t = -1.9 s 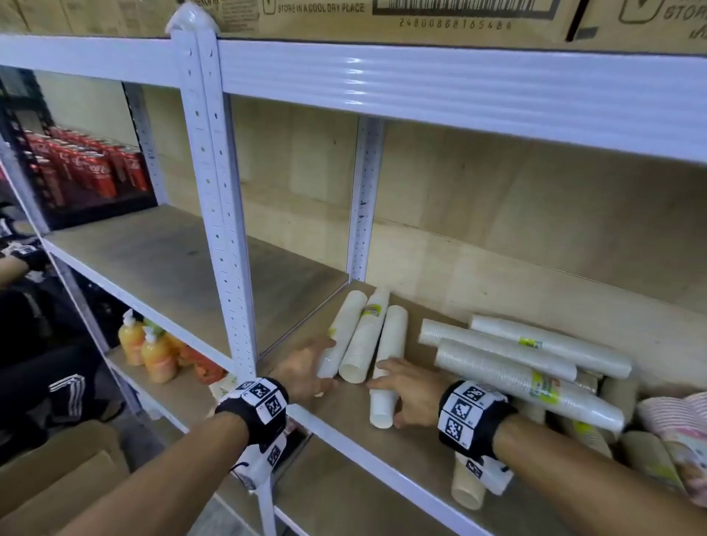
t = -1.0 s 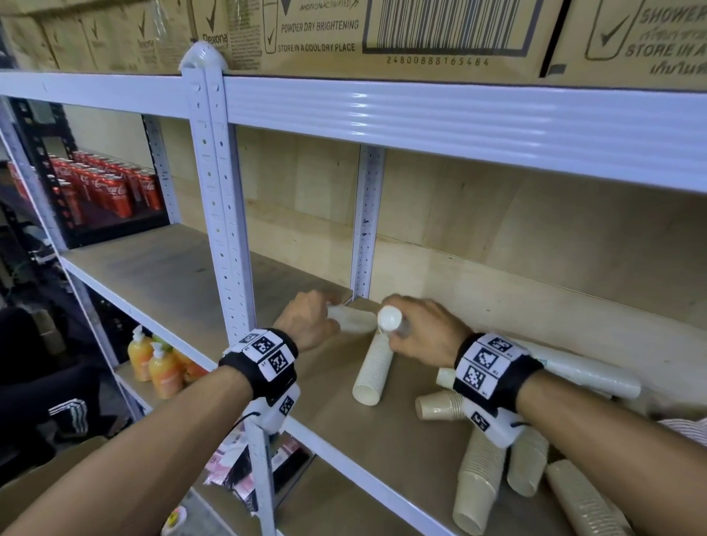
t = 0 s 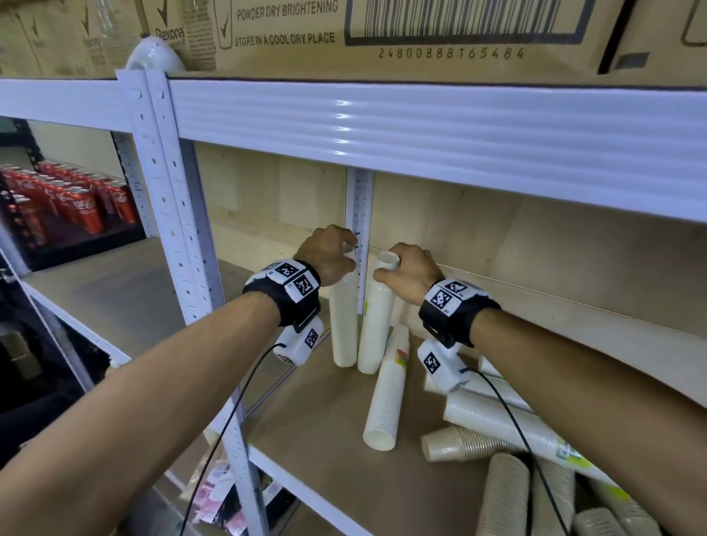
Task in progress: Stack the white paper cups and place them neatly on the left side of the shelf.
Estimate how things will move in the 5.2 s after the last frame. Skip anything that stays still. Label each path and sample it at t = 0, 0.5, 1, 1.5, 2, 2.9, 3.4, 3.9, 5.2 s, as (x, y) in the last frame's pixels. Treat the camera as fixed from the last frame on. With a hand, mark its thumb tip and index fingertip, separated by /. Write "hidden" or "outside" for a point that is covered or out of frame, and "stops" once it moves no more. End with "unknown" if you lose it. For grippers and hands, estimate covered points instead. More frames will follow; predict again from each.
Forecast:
sleeve of white paper cups: (344, 313) (345, 311) (345, 307) (345, 304) (346, 304) (356, 346) stops
sleeve of white paper cups: (377, 315) (372, 305) (370, 301) (370, 300) (371, 301) (401, 335) stops
sleeve of white paper cups: (388, 389) (388, 389) (388, 389) (388, 389) (388, 389) (388, 389) (388, 389) (402, 399) (415, 343)
sleeve of white paper cups: (525, 438) (525, 438) (525, 438) (525, 438) (525, 438) (525, 438) (525, 438) (540, 437) (509, 386)
left hand: (352, 261)/(354, 238) (354, 254)/(360, 240) (357, 260)/(359, 240) (359, 257)/(360, 237) (361, 255)/(357, 250) (375, 235)/(366, 214) (454, 314)/(447, 297) (417, 405)/(399, 360) (400, 400)/(391, 352)
right hand: (375, 271)/(384, 264) (367, 264)/(378, 258) (366, 258)/(376, 243) (369, 261)/(374, 250) (371, 264)/(372, 248) (394, 267)/(402, 240) (498, 352)/(506, 318) (575, 463)/(584, 416) (536, 353)/(539, 322)

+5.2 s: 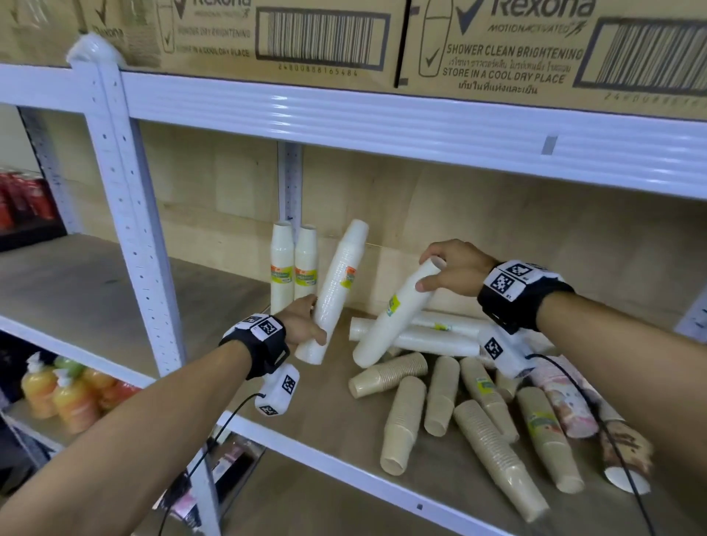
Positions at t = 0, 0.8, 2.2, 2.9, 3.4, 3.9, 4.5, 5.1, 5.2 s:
sleeve of white paper cups: (334, 292) (288, 293) (284, 301) (282, 299) (282, 298) (277, 295) (271, 289) (289, 264) (289, 264)
sleeve of white paper cups: (399, 312) (316, 298) (309, 300) (306, 296) (305, 296) (299, 294) (293, 287) (318, 259) (318, 259)
left hand: (326, 341)/(319, 308) (293, 345)/(286, 311) (296, 246)/(296, 239) (293, 247)/(296, 237) (293, 249)/(296, 238) (288, 243)/(291, 233) (284, 240)/(289, 230) (336, 205)/(339, 198) (361, 211)/(364, 204)
right hand: (416, 286)/(420, 266) (315, 266)/(324, 244) (307, 255)/(315, 250) (303, 249)/(311, 231) (306, 250)/(318, 242) (308, 248)/(311, 241) (299, 247)/(303, 242) (355, 242)/(360, 233) (376, 248)/(381, 238)

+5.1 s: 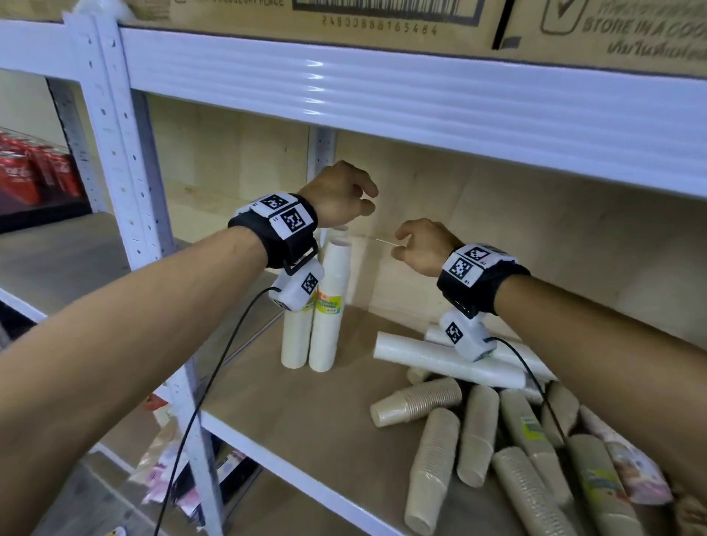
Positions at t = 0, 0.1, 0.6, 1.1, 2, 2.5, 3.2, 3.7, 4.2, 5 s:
sleeve of white paper cups: (450, 360) (450, 360) (450, 360) (460, 363) (451, 342) (413, 285) (300, 326) (290, 337) (288, 344) (275, 343)
sleeve of white paper cups: (497, 349) (497, 349) (497, 349) (491, 343) (524, 341) (492, 281) (342, 323) (323, 343) (318, 361) (306, 366)
left hand: (374, 206)/(378, 198) (404, 215)/(406, 206) (466, 329)/(467, 311) (431, 367)/(441, 345) (424, 360)/(429, 334) (410, 325)/(406, 281) (301, 366)/(305, 326) (296, 373)/(298, 340) (310, 293)/(299, 268) (295, 273)/(300, 257)
right hand: (392, 249)/(397, 238) (415, 257)/(421, 245) (510, 332)/(511, 307) (526, 372)/(520, 350) (547, 366)/(539, 336) (490, 336)/(500, 305) (326, 372)/(335, 330) (309, 389)/(316, 352) (314, 311)/(335, 284) (306, 282)/(313, 265)

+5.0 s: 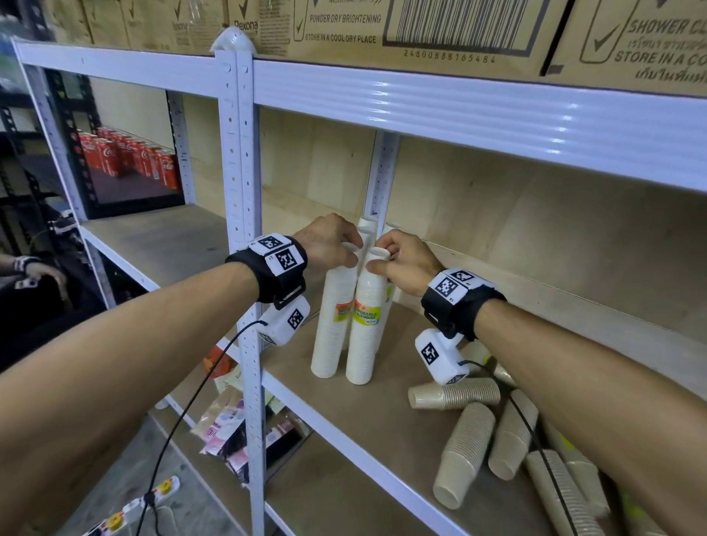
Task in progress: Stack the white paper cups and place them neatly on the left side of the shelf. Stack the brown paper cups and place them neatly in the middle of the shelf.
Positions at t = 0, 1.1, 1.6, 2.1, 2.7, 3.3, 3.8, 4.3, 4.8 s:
sleeve of white paper cups: (335, 313) (331, 310) (343, 292) stops
sleeve of white paper cups: (367, 316) (361, 313) (391, 284) stops
sleeve of brown paper cups: (454, 393) (454, 393) (454, 393) (454, 393) (463, 391) (460, 383) (450, 365) (460, 371) (463, 364)
sleeve of brown paper cups: (463, 454) (463, 454) (463, 454) (463, 454) (455, 453) (444, 435) (481, 379) (482, 383) (483, 375)
left hand: (355, 258)/(360, 246) (361, 246)/(362, 235) (451, 248)/(449, 230) (455, 372)/(460, 344) (434, 412)/(447, 378) (429, 387)/(442, 367) (448, 343)/(460, 334) (462, 351)/(483, 340) (465, 332)/(474, 327)
right hand: (365, 266)/(371, 253) (363, 264)/(372, 245) (429, 305)/(435, 280) (459, 433)/(457, 384) (454, 490)/(443, 427) (439, 453)/(429, 421) (487, 366)/(492, 338) (489, 363)/(491, 334) (490, 345)/(481, 326)

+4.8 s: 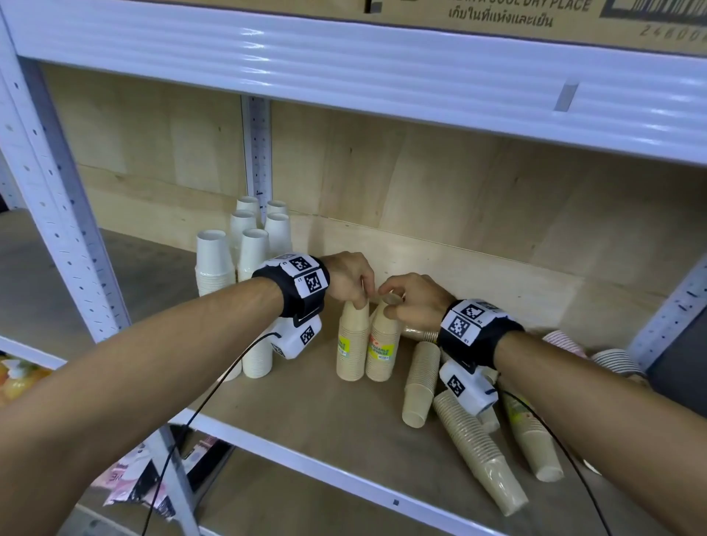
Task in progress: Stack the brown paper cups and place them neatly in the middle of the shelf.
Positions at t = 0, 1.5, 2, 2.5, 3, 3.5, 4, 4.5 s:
sleeve of brown paper cups: (352, 340) (336, 287) (345, 280) stops
sleeve of brown paper cups: (383, 340) (352, 292) (356, 287) (361, 279) stops
sleeve of brown paper cups: (421, 384) (421, 384) (421, 384) (421, 384) (421, 379) (412, 374) (405, 371) (417, 344)
left hand: (363, 303)/(372, 295) (331, 264)/(334, 256) (378, 253)/(380, 237) (390, 311)/(390, 292) (382, 338)/(375, 313) (378, 344)/(375, 319) (374, 337)/(376, 317) (384, 307)/(386, 298)
right hand: (387, 310)/(377, 293) (352, 276)/(345, 259) (385, 293)/(381, 260) (422, 369)/(409, 329) (426, 419)/(408, 378) (410, 418)/(392, 375) (403, 407)/(383, 380) (408, 342)/(411, 320)

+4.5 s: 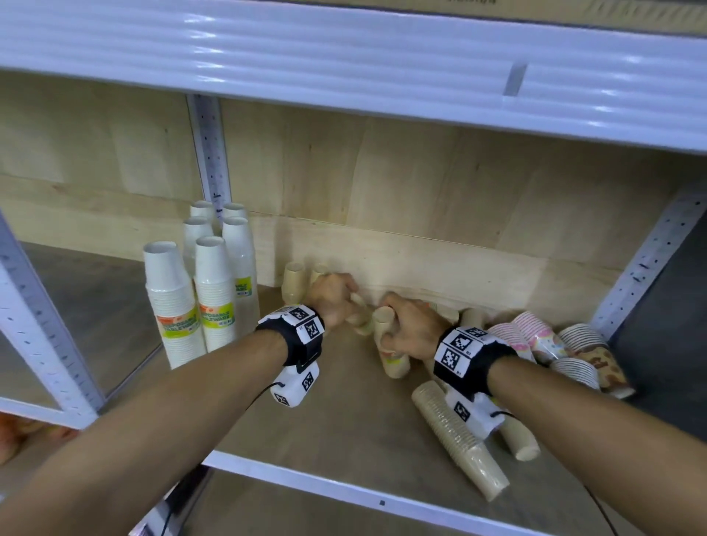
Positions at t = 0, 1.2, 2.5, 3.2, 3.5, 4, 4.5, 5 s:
sleeve of brown paper cups: (359, 314) (358, 341) (284, 325) (303, 334) stops
sleeve of brown paper cups: (390, 343) (386, 340) (317, 319) stops
sleeve of brown paper cups: (460, 440) (460, 440) (460, 440) (460, 440) (460, 440) (476, 457) (478, 454) (480, 410)
sleeve of brown paper cups: (518, 438) (518, 438) (518, 438) (518, 438) (518, 438) (519, 414) (522, 414) (554, 400)
left hand: (356, 306)/(358, 296) (370, 301)/(372, 290) (299, 282)/(302, 278) (419, 315)/(426, 294) (469, 392)/(484, 369) (475, 466)/(493, 436) (473, 475)/(496, 446) (494, 422)/(501, 390)
right hand: (383, 339)/(384, 316) (387, 315)/(383, 294) (326, 296)/(328, 276) (448, 324)/(452, 307) (492, 377)/(503, 365) (494, 436)/(517, 397) (507, 436)/(525, 403) (526, 385)/(535, 365)

